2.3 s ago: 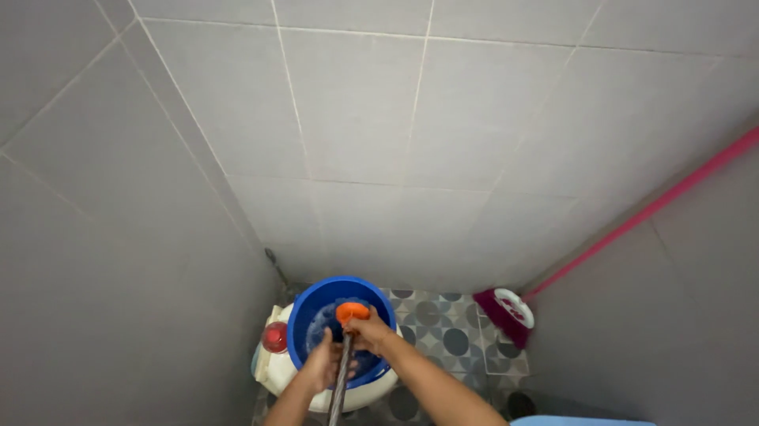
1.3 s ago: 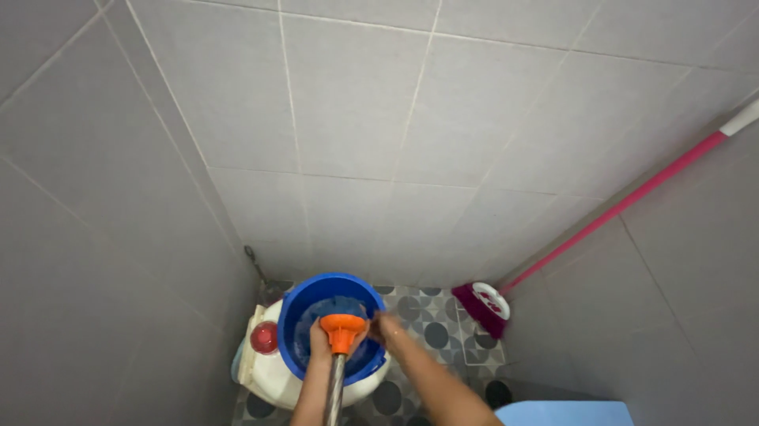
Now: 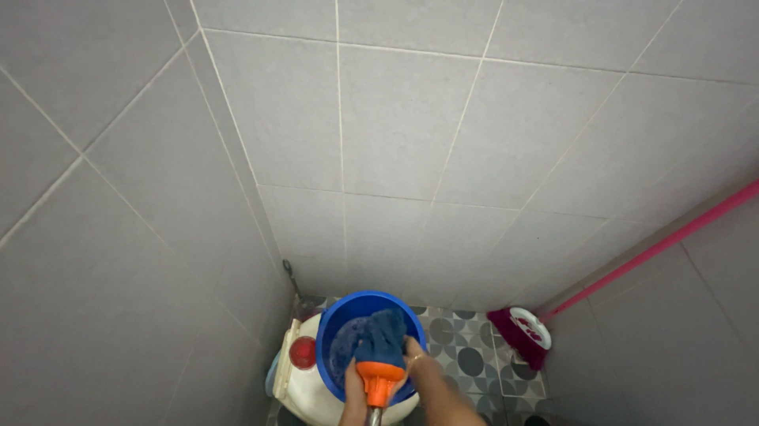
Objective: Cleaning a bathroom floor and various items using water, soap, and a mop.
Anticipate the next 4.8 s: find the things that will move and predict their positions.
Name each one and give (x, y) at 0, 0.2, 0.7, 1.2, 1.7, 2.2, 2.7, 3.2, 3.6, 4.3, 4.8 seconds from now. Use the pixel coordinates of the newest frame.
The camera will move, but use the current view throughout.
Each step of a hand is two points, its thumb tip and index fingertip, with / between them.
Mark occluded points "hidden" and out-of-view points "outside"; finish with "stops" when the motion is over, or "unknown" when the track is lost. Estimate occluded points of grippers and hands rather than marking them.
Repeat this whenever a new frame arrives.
mop with metal handle, orange socket and blue strips: (379, 372) (385, 377) (380, 378) (358, 376) (372, 384) (369, 383) (341, 387) (365, 393) (381, 388) (360, 383) (355, 386)
left hand: (359, 350)/(374, 349) (369, 356)/(395, 345) (360, 350)/(384, 349) (346, 357)/(375, 346) (358, 357)/(386, 343) (348, 353)/(381, 342) unknown
right hand: (398, 334)/(383, 333) (397, 344)/(383, 340) (387, 312)/(391, 321) (407, 308)/(402, 310) (401, 309)/(378, 310) (400, 298)/(384, 303) (400, 320)/(392, 316) (390, 301)/(371, 303) (366, 290)/(361, 297) (400, 298)/(397, 290) (390, 271)/(367, 262)

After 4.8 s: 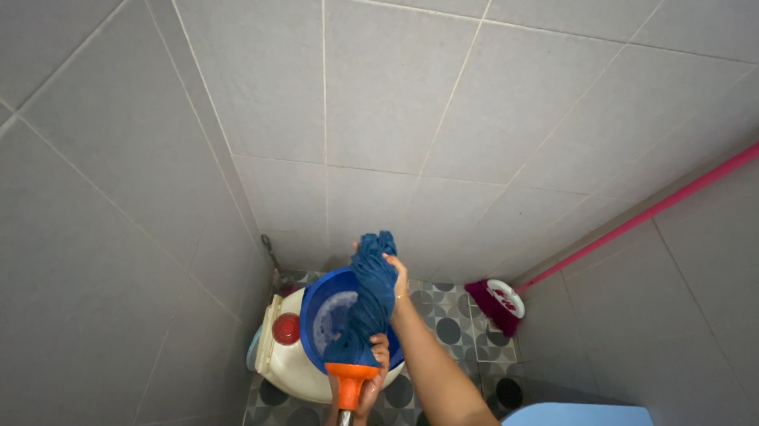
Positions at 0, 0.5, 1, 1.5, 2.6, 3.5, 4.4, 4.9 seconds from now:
mop with metal handle, orange socket and blue strips: (352, 370) (343, 374) (338, 372) (337, 373) (397, 357) (349, 359) (385, 343) (382, 339)
left hand: (339, 343)/(372, 330) (328, 340)/(364, 327) (328, 342)/(359, 333) (305, 343)/(365, 323) (395, 319)/(375, 308) (344, 376)/(371, 372) (381, 308)/(380, 299) (380, 305)/(364, 296)
right hand: (388, 255)/(363, 246) (389, 256)/(369, 260) (401, 277)/(371, 272) (403, 246)/(380, 246) (365, 254)/(356, 236) (401, 240)/(373, 218) (368, 235)/(368, 221) (355, 240)/(354, 236)

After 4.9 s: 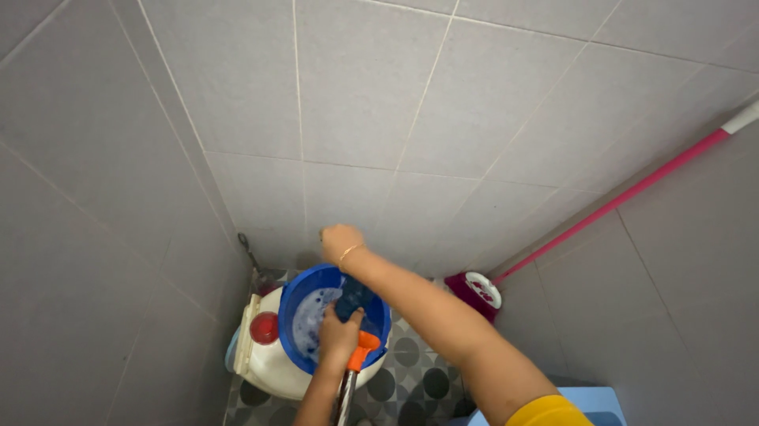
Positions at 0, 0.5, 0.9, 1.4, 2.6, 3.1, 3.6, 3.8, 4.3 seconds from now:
mop with metal handle, orange socket and blue strips: (365, 343) (359, 346) (330, 347) (341, 367) (382, 338) (369, 349) (353, 352) (351, 356) (369, 356)
left hand: (360, 309)/(343, 301) (353, 313)/(335, 304) (310, 315)/(354, 316) (306, 341)/(384, 318) (375, 306)/(359, 295) (358, 317)/(379, 316) (332, 324)/(391, 305) (312, 328)/(394, 302) (358, 319)/(393, 315)
right hand: (329, 246)/(328, 243) (326, 250)/(328, 249) (378, 232)/(362, 221) (370, 224)/(353, 210) (332, 236)/(330, 231) (339, 227)/(347, 223) (378, 237)/(360, 233) (379, 228)/(363, 223) (356, 234)/(355, 227)

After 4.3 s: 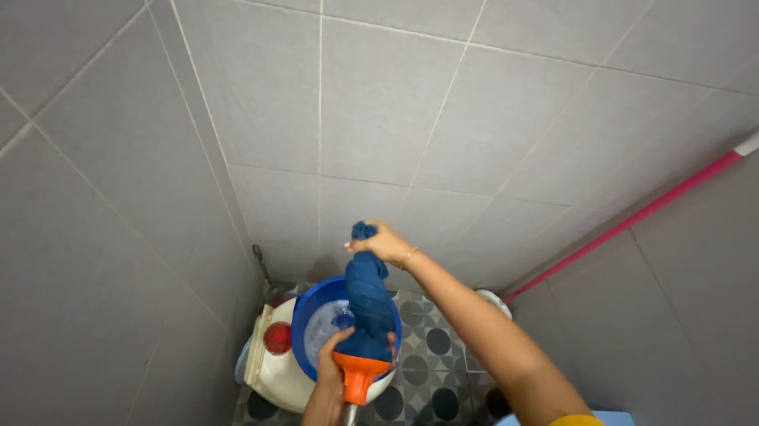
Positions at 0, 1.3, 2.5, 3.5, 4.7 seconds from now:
mop with metal handle, orange socket and blue strips: (362, 366) (370, 358) (340, 339) (340, 298) (347, 236)
left hand: (350, 329)/(385, 325) (369, 321)/(363, 323) (315, 311)/(350, 311) (349, 286)/(350, 294) (348, 258)/(345, 258)
right hand: (351, 245)/(351, 239) (333, 274)/(338, 270) (366, 319)/(350, 295) (342, 258)/(336, 248) (353, 228)/(341, 217)

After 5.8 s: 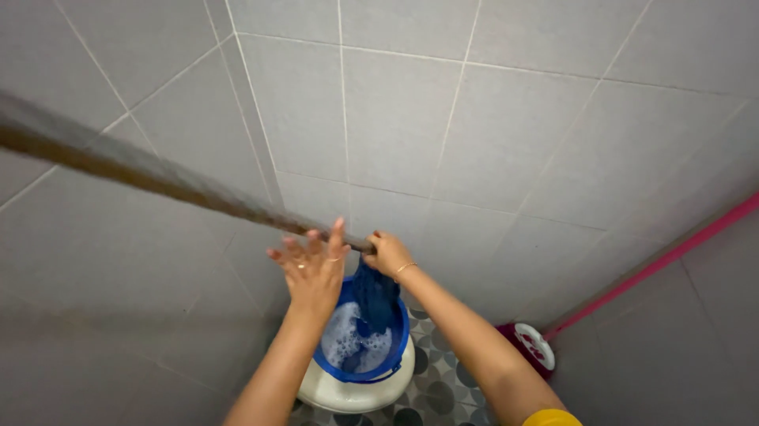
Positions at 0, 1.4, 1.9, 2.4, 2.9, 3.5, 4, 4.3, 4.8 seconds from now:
mop with metal handle, orange socket and blue strips: (320, 233) (316, 238) (258, 274) (97, 420) outside hidden hidden hidden hidden
left hand: (342, 242)/(331, 222) (319, 262)/(311, 233) (264, 321)/(250, 289) outside outside outside outside outside outside
right hand: (366, 255)/(368, 244) (308, 228)/(318, 184) (246, 294)/(248, 236) outside/(56, 416) outside unknown

